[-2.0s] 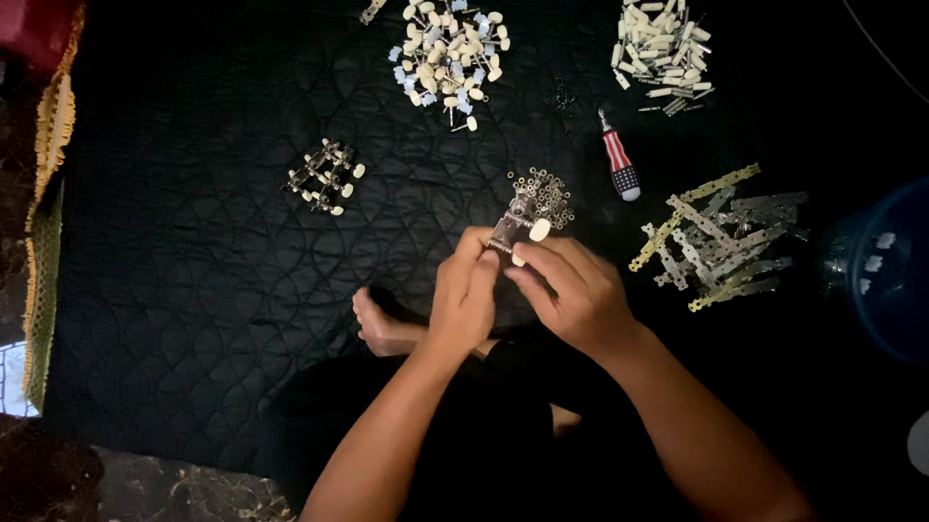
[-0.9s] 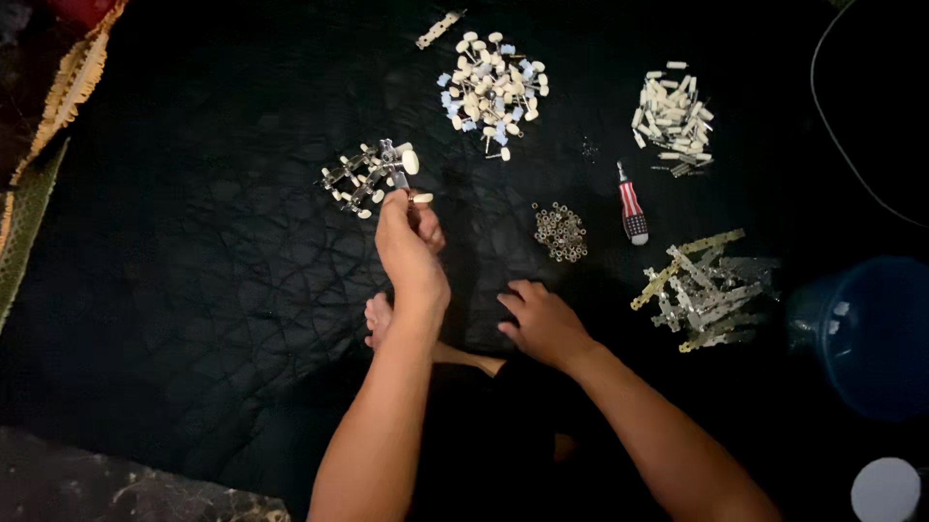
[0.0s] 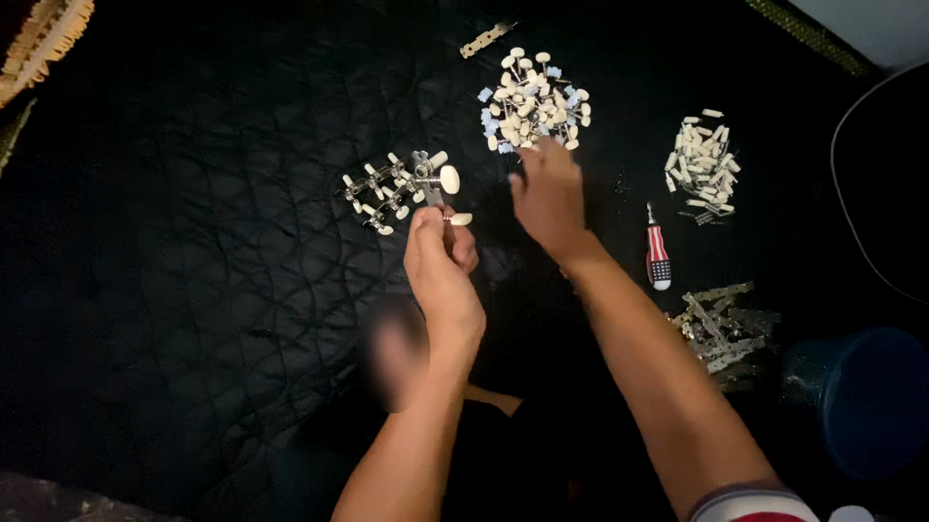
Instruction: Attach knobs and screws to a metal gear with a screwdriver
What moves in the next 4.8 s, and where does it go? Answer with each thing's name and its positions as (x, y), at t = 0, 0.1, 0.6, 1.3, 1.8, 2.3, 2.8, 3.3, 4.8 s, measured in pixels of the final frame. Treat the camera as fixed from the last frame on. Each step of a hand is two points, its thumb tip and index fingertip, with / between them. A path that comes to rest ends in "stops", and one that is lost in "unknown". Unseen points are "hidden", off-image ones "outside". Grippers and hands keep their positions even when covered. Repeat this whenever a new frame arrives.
metal tuner plate with cream knobs: (434, 194) (435, 195) (435, 196) (446, 192) (452, 193) (474, 207) (467, 212) (499, 221) (554, 232)
left hand: (434, 211)/(453, 225) (432, 213)/(453, 226) (433, 213)/(453, 229) (442, 212)/(460, 223) (447, 213)/(469, 227) (470, 226)/(480, 239) (459, 229)/(471, 237) (488, 235)/(499, 246) (539, 256)/(553, 260)
right hand: (514, 175)/(524, 150) (489, 180)/(491, 157) (500, 179)/(507, 146) (507, 173)/(546, 141) (593, 208)/(600, 180) (636, 334)/(641, 299) (644, 296)/(651, 266) stops

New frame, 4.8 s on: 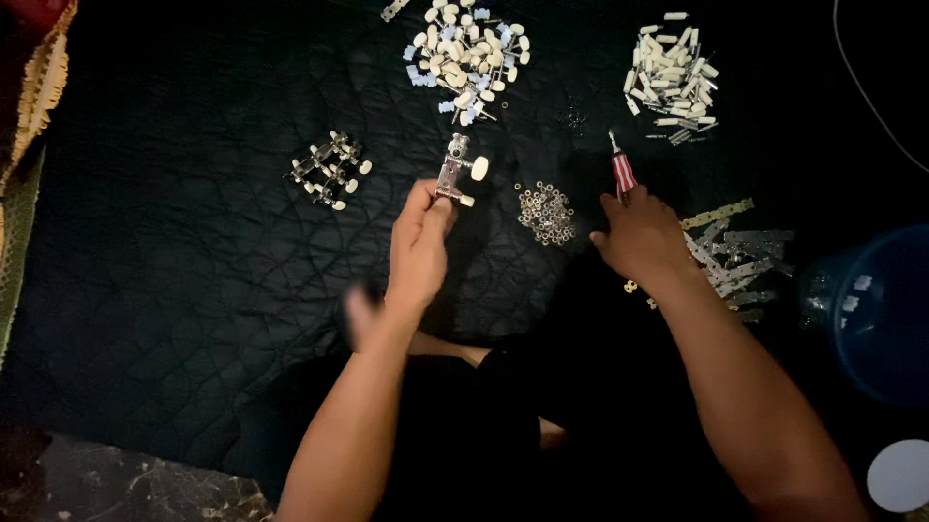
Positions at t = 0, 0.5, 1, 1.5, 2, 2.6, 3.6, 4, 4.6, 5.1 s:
metal tuner plate with cream knobs: (451, 173) (463, 179) (457, 174) (461, 174) (525, 210) (525, 215) (470, 180) (468, 178) (452, 173) (454, 195)
left hand: (440, 199)/(459, 202) (458, 203)/(470, 207) (453, 199)/(463, 205) (459, 199)/(467, 205) (502, 232)/(524, 233) (509, 236)/(529, 235) (460, 201)/(479, 206) (459, 200)/(478, 203) (446, 195)/(466, 203) (449, 208)/(457, 222)
right hand: (597, 232)/(609, 202) (599, 235)/(609, 201) (600, 234)/(609, 201) (575, 228)/(584, 208) (526, 250)/(527, 224) (530, 245)/(532, 227) (612, 223)/(619, 196) stops

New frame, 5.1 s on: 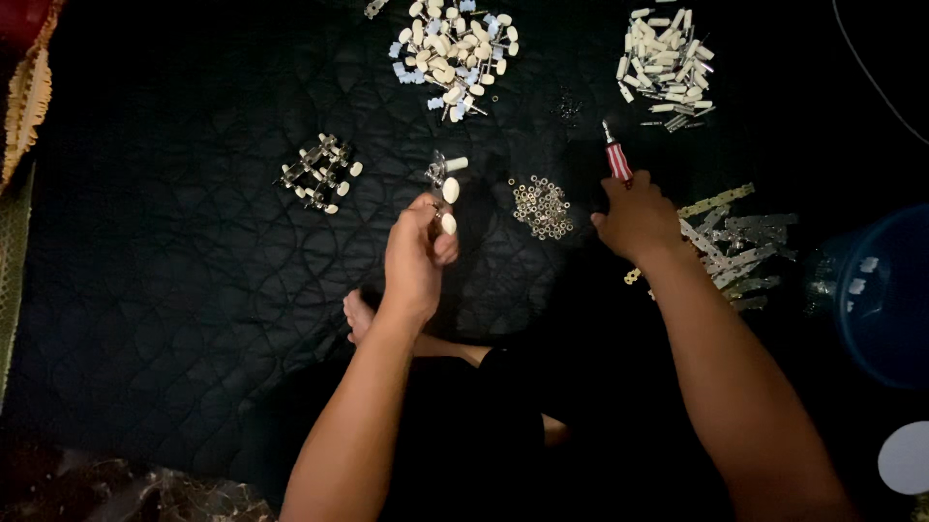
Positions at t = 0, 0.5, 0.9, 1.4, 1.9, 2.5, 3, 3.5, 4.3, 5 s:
metal tuner plate with cream knobs: (441, 196) (430, 192) (392, 179) (355, 174) (358, 171) (414, 181) (441, 227) (485, 247) (507, 235) (474, 228)
white-sleeved tuner post: hidden hidden hidden hidden hidden (659, 96) (497, 254) (501, 246) hidden hidden
left hand: (437, 209)/(446, 223) (428, 204)/(434, 226) (388, 193)/(405, 214) (356, 192)/(370, 212) (355, 193)/(371, 211) (407, 190)/(421, 211) (436, 229)/(473, 217) (478, 241)/(513, 232) (486, 231)/(514, 219) (463, 237)/(471, 232)
right hand: (600, 215)/(608, 186) (599, 216)/(609, 189) (521, 184)/(519, 165) (447, 100)/(448, 89) (594, 74)/(586, 73) (658, 110)/(660, 101) (509, 267)/(513, 246) (509, 248)/(510, 236) (519, 229)/(521, 218) (574, 178)/(574, 162)

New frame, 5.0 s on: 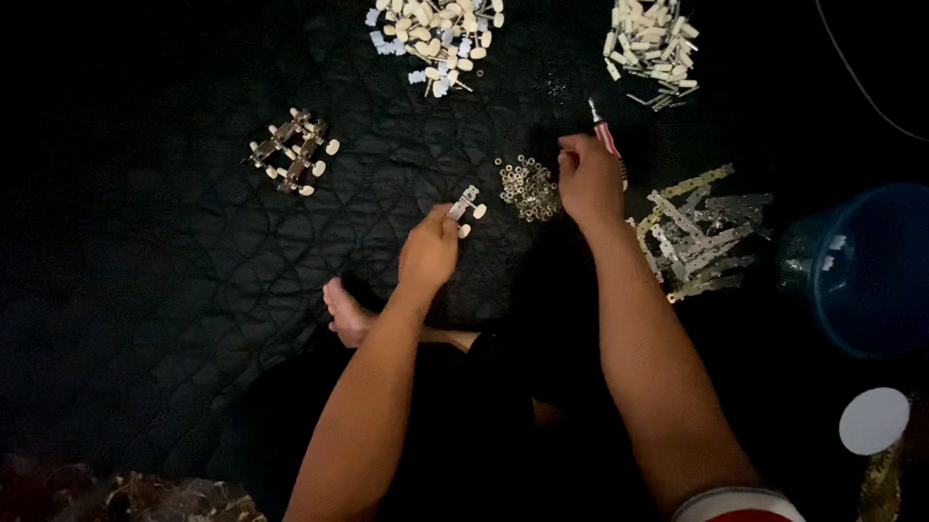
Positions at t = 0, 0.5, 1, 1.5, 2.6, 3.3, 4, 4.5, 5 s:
right hand: (563, 157)/(563, 140) (495, 161)/(496, 158) (475, 174)/(470, 167) (456, 209)/(455, 210) (450, 212)/(455, 215) (448, 212)/(449, 211) (520, 163)/(513, 159) (519, 167)/(509, 160) (473, 173)/(473, 173)

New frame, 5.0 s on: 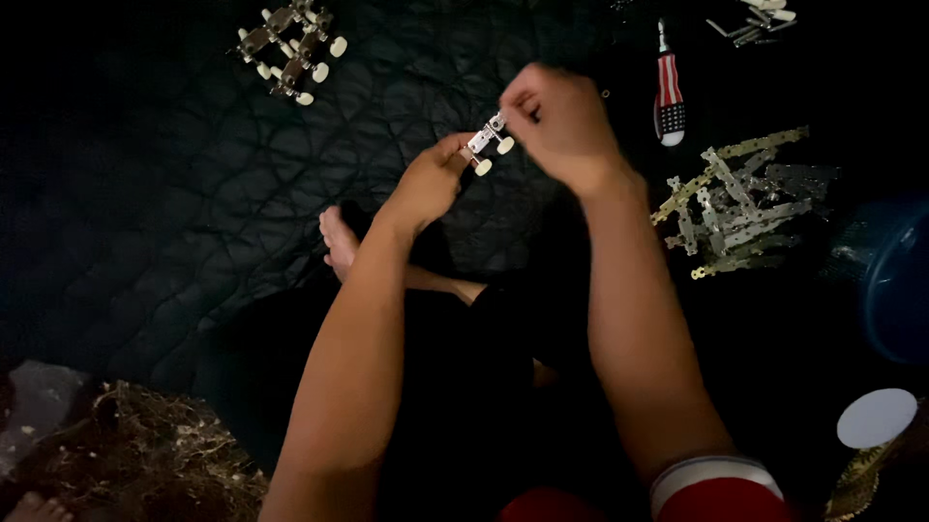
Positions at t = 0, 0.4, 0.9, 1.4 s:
small metal gear: (504, 112) (468, 146) (468, 148) hidden
right hand: (507, 101)/(507, 102) (489, 146)/(486, 160) (487, 140)/(482, 150) (486, 135)/(489, 145)

